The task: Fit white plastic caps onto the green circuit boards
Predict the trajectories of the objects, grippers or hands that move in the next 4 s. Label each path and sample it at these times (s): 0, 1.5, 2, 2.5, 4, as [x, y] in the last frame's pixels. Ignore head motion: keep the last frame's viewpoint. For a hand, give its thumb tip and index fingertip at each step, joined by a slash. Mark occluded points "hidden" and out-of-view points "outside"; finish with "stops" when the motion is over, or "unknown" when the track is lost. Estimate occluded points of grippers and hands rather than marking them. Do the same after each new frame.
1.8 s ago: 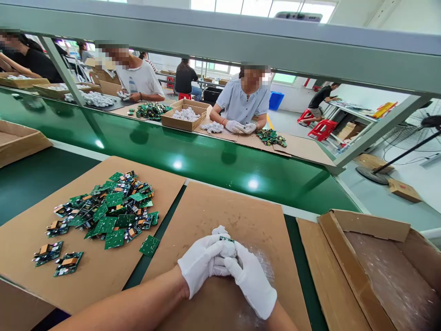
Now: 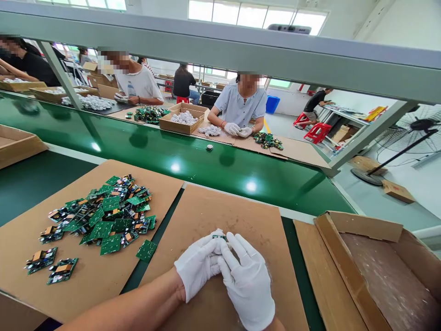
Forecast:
green circuit board: [219, 237] [225, 248] [220, 249] [226, 246] [227, 245]
left hand: [220, 240]/[225, 237] [230, 252]/[235, 248] [232, 253]/[231, 251] [229, 249]/[232, 251] [227, 248]/[234, 247]
right hand: [225, 259]/[219, 244] [224, 249]/[219, 239] [224, 249]/[214, 243] [222, 253]/[217, 241] [235, 248]/[235, 229]

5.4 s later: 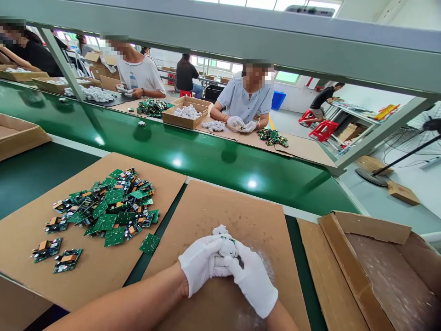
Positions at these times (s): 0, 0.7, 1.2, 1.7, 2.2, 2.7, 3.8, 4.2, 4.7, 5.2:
left hand: [228, 240]/[229, 247] [231, 245]/[228, 248] [234, 246]/[236, 247] [235, 249]/[238, 246] [232, 242]/[236, 246] [231, 241]/[232, 248] [229, 239]/[231, 245] [229, 241]/[230, 245] [231, 249]/[235, 237] [235, 259]/[239, 246]
right hand: [224, 252]/[218, 240] [223, 246]/[214, 238] [228, 244]/[219, 240] [229, 245]/[224, 241] [229, 244]/[222, 245] [229, 244]/[218, 245] [235, 242]/[218, 240] [231, 249]/[226, 241] [233, 247]/[228, 242] [238, 241]/[223, 256]

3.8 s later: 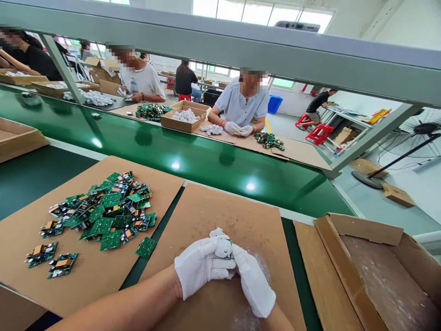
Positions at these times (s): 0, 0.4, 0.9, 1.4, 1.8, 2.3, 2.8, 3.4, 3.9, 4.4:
green circuit board: [226, 246] [225, 246] [221, 241] [230, 253] [232, 256] [232, 252] [232, 249] [230, 249] [243, 261] hidden
white plastic cap: [223, 248] [223, 249] [221, 249] [231, 262] [231, 263] [231, 259] [232, 257] [231, 256] [243, 270] hidden
left hand: [225, 241]/[228, 247] [225, 243]/[226, 248] [227, 251]/[231, 240] [231, 261]/[236, 248] [232, 262]/[234, 244] [233, 262]/[237, 243] [233, 256]/[238, 249] [228, 249]/[234, 249] [232, 249]/[232, 255] [219, 180]/[214, 178]
right hand: [231, 245]/[215, 243] [227, 252]/[223, 244] [230, 250]/[225, 245] [235, 243]/[220, 258] [225, 249]/[217, 244] [227, 245]/[216, 242] [228, 246]/[217, 242] [222, 253]/[216, 244] [235, 248]/[222, 240] [244, 251]/[239, 241]

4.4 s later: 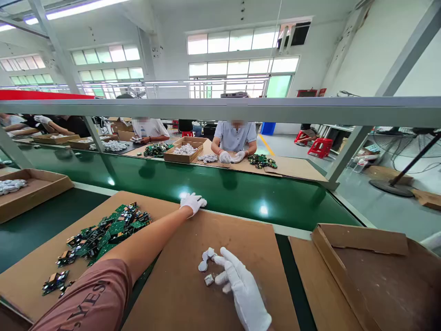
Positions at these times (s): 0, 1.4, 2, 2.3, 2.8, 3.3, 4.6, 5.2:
green circuit board: hidden [186, 240] [189, 236] [192, 240] [200, 252] [198, 250] [208, 284] [208, 272]
left hand: [207, 201]/[205, 199] [182, 238]/[198, 241] [185, 232]/[195, 236] [189, 236]/[198, 239] [201, 250]/[210, 249] [198, 245]/[206, 252] [207, 275]/[221, 283] [204, 267]/[217, 269]
right hand: [224, 261]/[222, 253] [223, 256]/[224, 245] [218, 263]/[217, 245] [211, 265]/[209, 249] [220, 265]/[216, 254] [225, 256]/[227, 246] [231, 270]/[230, 251] [237, 265]/[245, 247]

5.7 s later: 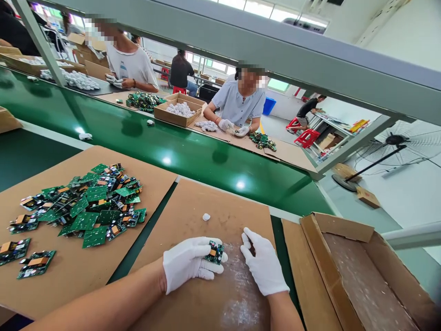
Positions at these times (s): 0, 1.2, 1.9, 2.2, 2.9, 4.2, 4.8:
green circuit board: [214, 252] [210, 244] [212, 243] [215, 242] [215, 246] [214, 266] [215, 248]
white plastic cap: hidden [207, 247] [209, 248] [212, 249] [215, 249] [222, 263] [225, 255]
left hand: [212, 248]/[223, 244] [215, 239]/[222, 244] [219, 248]/[224, 247] [220, 245]/[225, 246] [216, 240]/[226, 243] [217, 256]/[221, 262] [216, 248]/[222, 250]
right hand: [245, 246]/[244, 229] [218, 253]/[213, 240] [213, 250]/[216, 229] [215, 248]/[216, 230] [220, 244]/[218, 231] [221, 257]/[215, 234] [218, 259]/[219, 241]

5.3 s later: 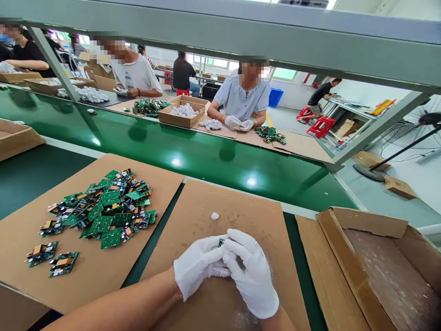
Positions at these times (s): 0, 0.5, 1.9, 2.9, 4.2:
left hand: [231, 249]/[238, 245] [230, 248]/[239, 243] [230, 249]/[235, 248] [226, 243]/[235, 244] [223, 240]/[226, 246]
right hand: [229, 253]/[224, 243] [228, 254]/[221, 246] [223, 246]/[217, 240] [224, 247]/[219, 237] [224, 251]/[215, 238]

